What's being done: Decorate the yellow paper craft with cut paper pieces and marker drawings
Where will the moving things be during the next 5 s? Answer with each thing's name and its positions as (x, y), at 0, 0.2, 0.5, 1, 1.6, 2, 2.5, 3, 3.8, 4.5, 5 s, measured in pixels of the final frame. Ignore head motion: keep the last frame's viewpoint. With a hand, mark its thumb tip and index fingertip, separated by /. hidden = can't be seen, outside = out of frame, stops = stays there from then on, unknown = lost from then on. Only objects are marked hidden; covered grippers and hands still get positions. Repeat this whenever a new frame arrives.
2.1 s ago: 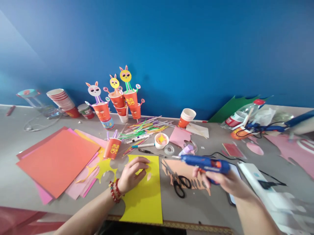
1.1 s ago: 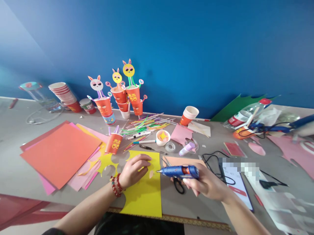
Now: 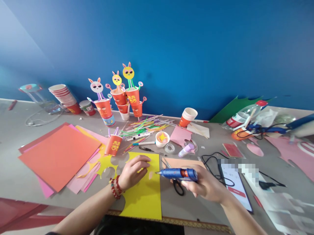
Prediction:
blue hot glue gun: (180, 174) (179, 175) (196, 167) (206, 143) stops
right hand: (183, 182)/(184, 189) (183, 181)/(184, 189) (197, 169)/(189, 168) (208, 146)/(209, 143) (165, 177)/(159, 177) (157, 172)/(152, 173) (157, 171)/(151, 170) (158, 172)/(152, 171) (165, 159)/(164, 160) (162, 166)/(160, 167) (162, 170)/(159, 172)

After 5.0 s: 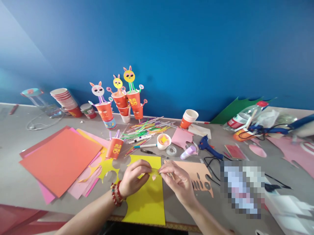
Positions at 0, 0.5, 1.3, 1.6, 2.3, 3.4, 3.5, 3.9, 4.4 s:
left hand: (148, 171)/(152, 172) (148, 171)/(152, 172) (153, 167)/(149, 169) stops
right hand: (164, 173)/(162, 176) (164, 175)/(161, 177) (159, 166)/(160, 167) stops

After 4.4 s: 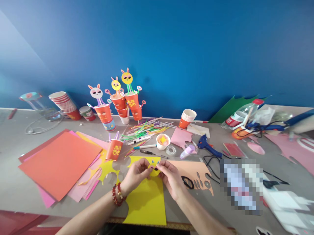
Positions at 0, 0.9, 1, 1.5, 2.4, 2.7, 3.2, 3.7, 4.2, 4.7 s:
yellow paper bunny face: (154, 168) (154, 165) (154, 165) (154, 164) (150, 157) (153, 172) (150, 174) stops
black gel pen: (149, 153) (149, 153) (149, 153) (149, 153) (149, 153) (149, 153) (153, 153) (163, 166) (176, 166) (168, 169)
left hand: (154, 167)/(149, 169) (152, 167)/(149, 165) (152, 165)/(148, 167) (152, 165)/(148, 167) (148, 161)/(144, 160) (150, 174)/(147, 169) (146, 170)/(144, 166) (149, 159)/(152, 155) (146, 153)/(149, 144) (104, 124)/(113, 134)
right hand: (157, 164)/(159, 166) (158, 165)/(161, 168) (158, 165)/(161, 168) (160, 166)/(161, 164) (170, 161)/(168, 163) (167, 158)/(163, 159) (166, 159)/(165, 160) (163, 170)/(162, 167) (174, 166)/(165, 158) (164, 169)/(156, 160)

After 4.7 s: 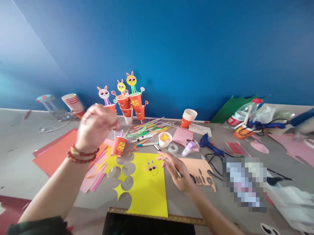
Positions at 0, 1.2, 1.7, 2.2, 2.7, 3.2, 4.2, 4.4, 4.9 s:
black gel pen: (169, 162) (178, 173) (184, 171) (171, 166) (167, 167) stops
left hand: (113, 116)/(120, 126) (155, 168)/(155, 166) (127, 160)/(124, 169) (82, 163)/(89, 154) (144, 180)/(152, 175) stops
right hand: (166, 161)/(158, 154) (169, 170)/(165, 169) (174, 166)/(168, 166) (161, 167)/(160, 167) (157, 167)/(158, 167) (159, 168)/(161, 172) stops

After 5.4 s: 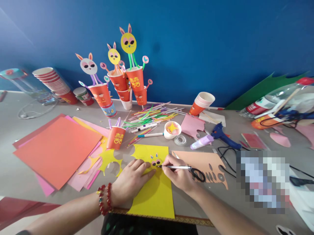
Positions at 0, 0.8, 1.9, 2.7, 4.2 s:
black gel pen: (175, 167) (176, 167) (176, 166) (176, 166) (197, 169)
left hand: (148, 176)/(155, 171) (147, 176)/(156, 170) (146, 175)/(156, 170) (147, 176)/(155, 170) (157, 161)/(162, 162)
right hand: (165, 165)/(166, 170) (166, 165)/(168, 170) (166, 164)/(168, 169) (167, 164)/(169, 169) (186, 166)/(184, 166)

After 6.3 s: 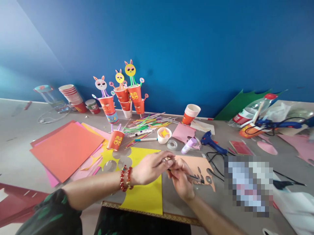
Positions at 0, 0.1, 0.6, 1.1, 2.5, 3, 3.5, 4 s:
black gel pen: (185, 173) (185, 170) (177, 170) (176, 173) (170, 174) (174, 159) (164, 160) (161, 160)
left hand: (172, 160)/(176, 158) (170, 165)/(175, 161) (159, 170)/(158, 168) (160, 177)/(157, 173) (152, 175)/(153, 175) (143, 164)/(145, 157) (146, 162)/(145, 156) (138, 142)/(140, 140)
right hand: (172, 167)/(174, 172) (171, 167)/(173, 172) (166, 167)/(167, 170) (162, 170)/(161, 175) (156, 174)/(156, 174) (166, 155)/(164, 158) (161, 159)/(156, 156) (168, 163)/(154, 154)

